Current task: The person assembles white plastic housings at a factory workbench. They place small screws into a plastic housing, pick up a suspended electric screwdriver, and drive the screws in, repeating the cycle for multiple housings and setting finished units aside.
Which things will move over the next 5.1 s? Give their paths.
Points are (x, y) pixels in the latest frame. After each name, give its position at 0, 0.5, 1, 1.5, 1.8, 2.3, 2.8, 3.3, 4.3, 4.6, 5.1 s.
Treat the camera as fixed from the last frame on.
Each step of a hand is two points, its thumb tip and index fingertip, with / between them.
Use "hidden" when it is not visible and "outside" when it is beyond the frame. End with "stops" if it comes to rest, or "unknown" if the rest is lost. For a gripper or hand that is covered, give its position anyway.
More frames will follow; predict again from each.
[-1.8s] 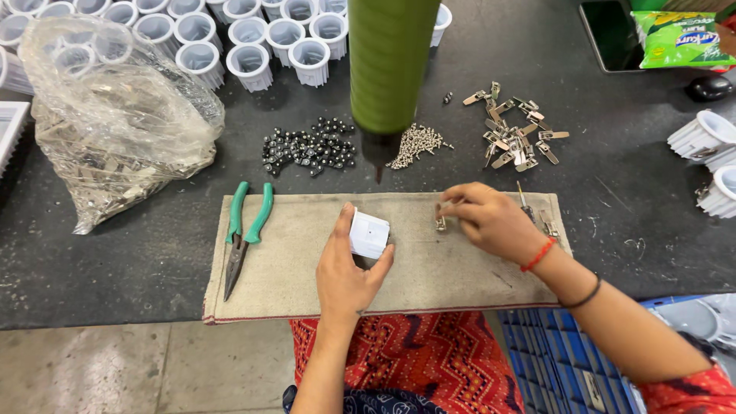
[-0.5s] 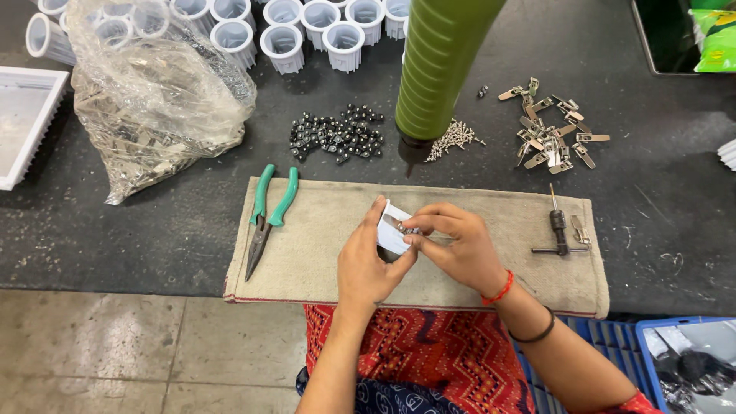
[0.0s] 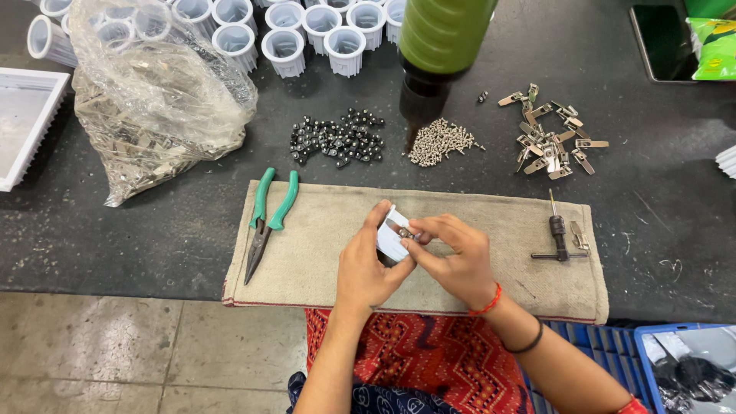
white plastic housing: (393, 235) (393, 236) (409, 235) (413, 236) (413, 236) (406, 241) (413, 231) stops
metal spring clip: (401, 230) (398, 232) (413, 239) (415, 241) (416, 240) (416, 241) (418, 235) stops
left hand: (413, 252)/(384, 201) (411, 252)/(390, 199) (423, 242)/(408, 205) (428, 244)/(409, 205) (429, 244)/(411, 205) (427, 248)/(411, 203) (430, 241)/(413, 199) stops
right hand: (407, 243)/(411, 222) (403, 246)/(404, 231) (461, 165)/(455, 149) (454, 164)/(449, 144) (452, 181)/(450, 171) (429, 243)/(417, 231) (442, 300)/(431, 288) (501, 178)/(494, 171) (470, 161)/(467, 155) (479, 158)/(467, 134) (460, 201)/(457, 180)

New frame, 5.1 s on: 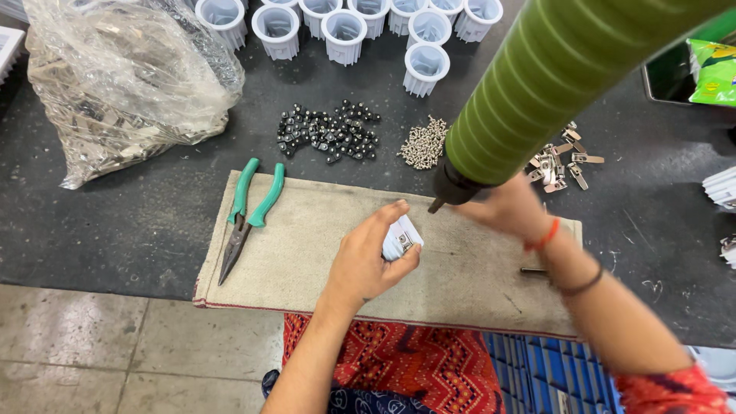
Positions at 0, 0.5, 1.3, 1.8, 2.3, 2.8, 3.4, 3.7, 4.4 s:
white plastic housing: (400, 238) (397, 241) (404, 237) (405, 237) (404, 238) (410, 240) (423, 246) (416, 243) (403, 255)
green electric screwdriver: (546, 86) (546, 86) (493, 69) (568, 177) (562, 191) (547, 201) (531, 230) (531, 193) (604, 151)
metal spring clip: (405, 240) (405, 239) (406, 237) (411, 238) (410, 239) (414, 242) (422, 252) (416, 247) hidden
left hand: (416, 247)/(404, 204) (417, 252)/(405, 204) (420, 244)/(403, 203) (424, 245)/(404, 203) (424, 244)/(404, 202) (428, 248)/(409, 206) (437, 261)/(416, 214) (433, 253)/(411, 209) (418, 273)/(396, 234)
right hand: (450, 206)/(449, 185) (417, 248)/(410, 239) (576, 78)/(602, 66) (523, 161)/(536, 155) (511, 186)/(525, 174) (502, 193)/(524, 180) (506, 239)/(540, 212) (480, 201)/(509, 170) (513, 179)/(533, 157)

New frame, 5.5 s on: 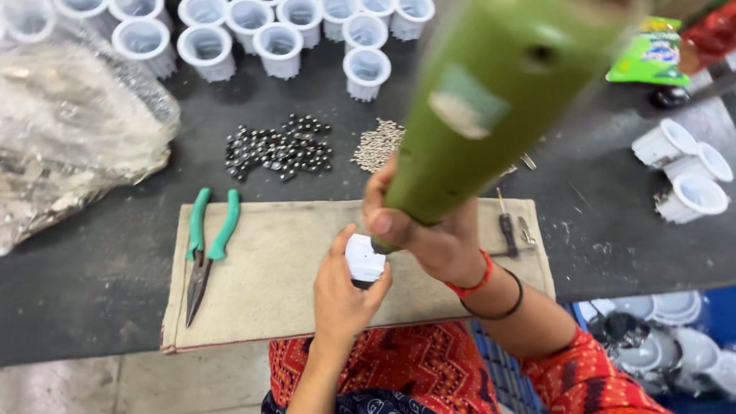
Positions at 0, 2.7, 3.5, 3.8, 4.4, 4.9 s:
white plastic housing: (365, 258) (372, 237) (365, 251) (361, 253) stops
green electric screwdriver: (477, 115) (345, 65) stops
metal spring clip: hidden hidden hidden hidden (446, 186) (410, 228)
left hand: (388, 266)/(350, 225) (391, 244)/(354, 211) (384, 254)/(347, 221) (381, 258)/(342, 221) (375, 255)/(332, 219) (376, 258)/(335, 219)
right hand: (378, 220)/(386, 183) (500, 225)/(494, 228) (541, 371)/(538, 377) (481, 223)/(480, 216) (449, 204)/(449, 190) (423, 240)/(423, 229)

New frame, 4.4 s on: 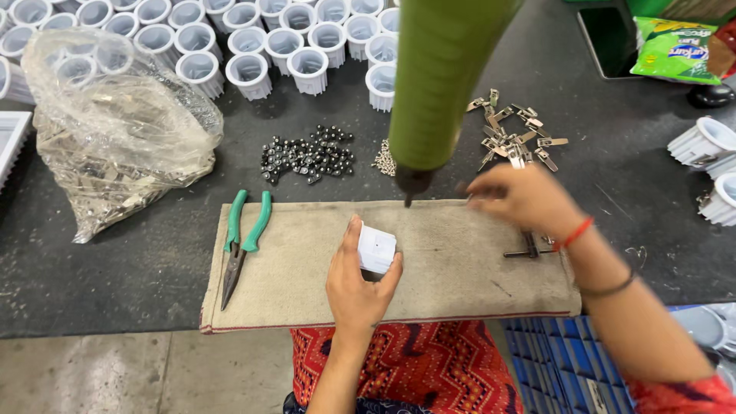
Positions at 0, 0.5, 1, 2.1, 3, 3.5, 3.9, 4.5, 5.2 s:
metal spring clip: (469, 191) (432, 232) (412, 235) (385, 248) (390, 259) (388, 254) (391, 254) hidden hidden
left hand: (397, 255)/(355, 218) (398, 258)/(357, 219) (402, 264)/(366, 219) (401, 263)/(376, 222) (401, 261)/(380, 229) (400, 262)/(380, 226) (402, 261)/(382, 223) (409, 260)/(385, 221) (411, 253)/(389, 215)
right hand: (473, 209)/(473, 195) (445, 244)/(446, 233) (418, 250)/(419, 232) (396, 259)/(396, 249) (423, 172)/(420, 164) (398, 257)/(393, 245) (414, 261)/(393, 253) (410, 258)/(395, 247) (411, 249)/(402, 239)

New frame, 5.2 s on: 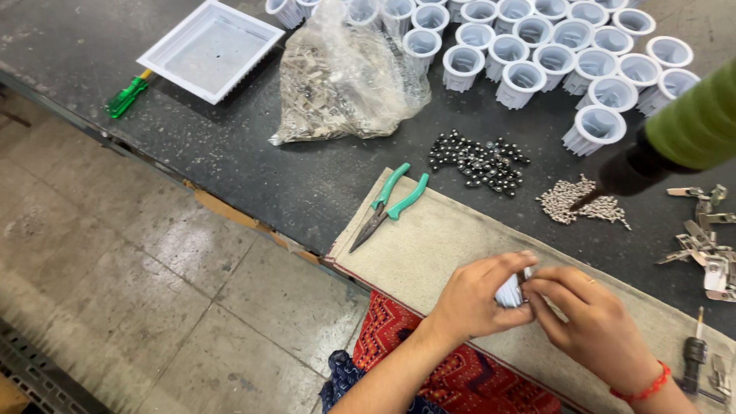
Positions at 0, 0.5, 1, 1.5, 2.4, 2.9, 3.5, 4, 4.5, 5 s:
white plastic housing: (512, 290) (503, 293) (509, 287) (508, 288) (506, 293) (508, 295) (509, 294) (510, 295) (513, 298) (528, 303)
green electric screwdriver: (690, 132) (690, 132) (690, 132) (690, 132) (690, 132) outside outside outside outside (692, 287)
metal spring clip: hidden hidden hidden hidden (509, 293) (512, 293) (516, 295) (518, 296) (520, 300) (526, 307)
left hand: (531, 306)/(531, 258) (523, 310)/(522, 261) (530, 301)/(527, 256) (528, 301)/(526, 256) (520, 304)/(514, 262) (523, 304)/(516, 263) (528, 306)/(521, 262) (529, 306)/(523, 262) (530, 312)/(525, 266) (539, 318)/(531, 274)
right hand: (533, 302)/(530, 288) (527, 309)/(524, 295) (533, 299)/(527, 285) (525, 286)/(524, 280) (656, 227)/(645, 216) (719, 171)/outside (638, 263)/(681, 246) (626, 265)/(674, 246) (629, 280)/(680, 265) (638, 306)/(697, 293)

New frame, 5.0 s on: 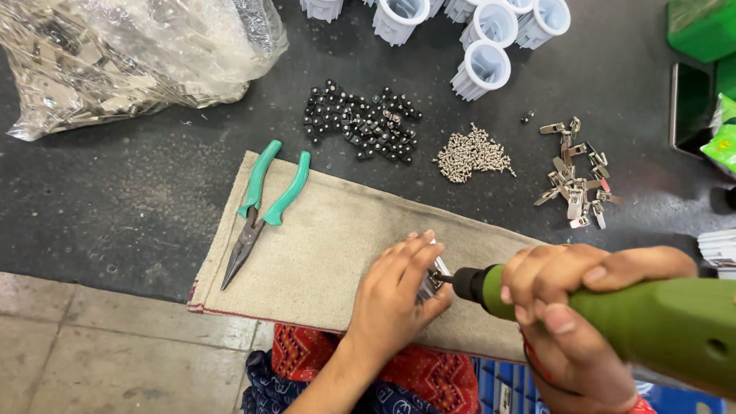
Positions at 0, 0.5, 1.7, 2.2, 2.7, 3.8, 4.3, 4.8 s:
white plastic housing: (436, 274) (425, 266) (405, 251) (400, 250) (391, 246) (388, 324) (401, 331) (423, 363)
green electric screwdriver: (627, 316) outside (704, 168) stops
metal spring clip: (435, 278) (428, 266) (411, 247) (407, 251) (396, 248) (415, 339) (399, 336) (439, 370)
left hand: (446, 285)/(435, 245) (445, 284)/(427, 232) (423, 270)/(403, 218) (417, 270)/(394, 221) (407, 269)/(383, 236) (381, 367)/(388, 288) (418, 372)/(399, 322) (432, 394)/(416, 352)
right hand: (557, 309)/(603, 281) (588, 262)/(598, 210) (446, 261)/(447, 248) unknown

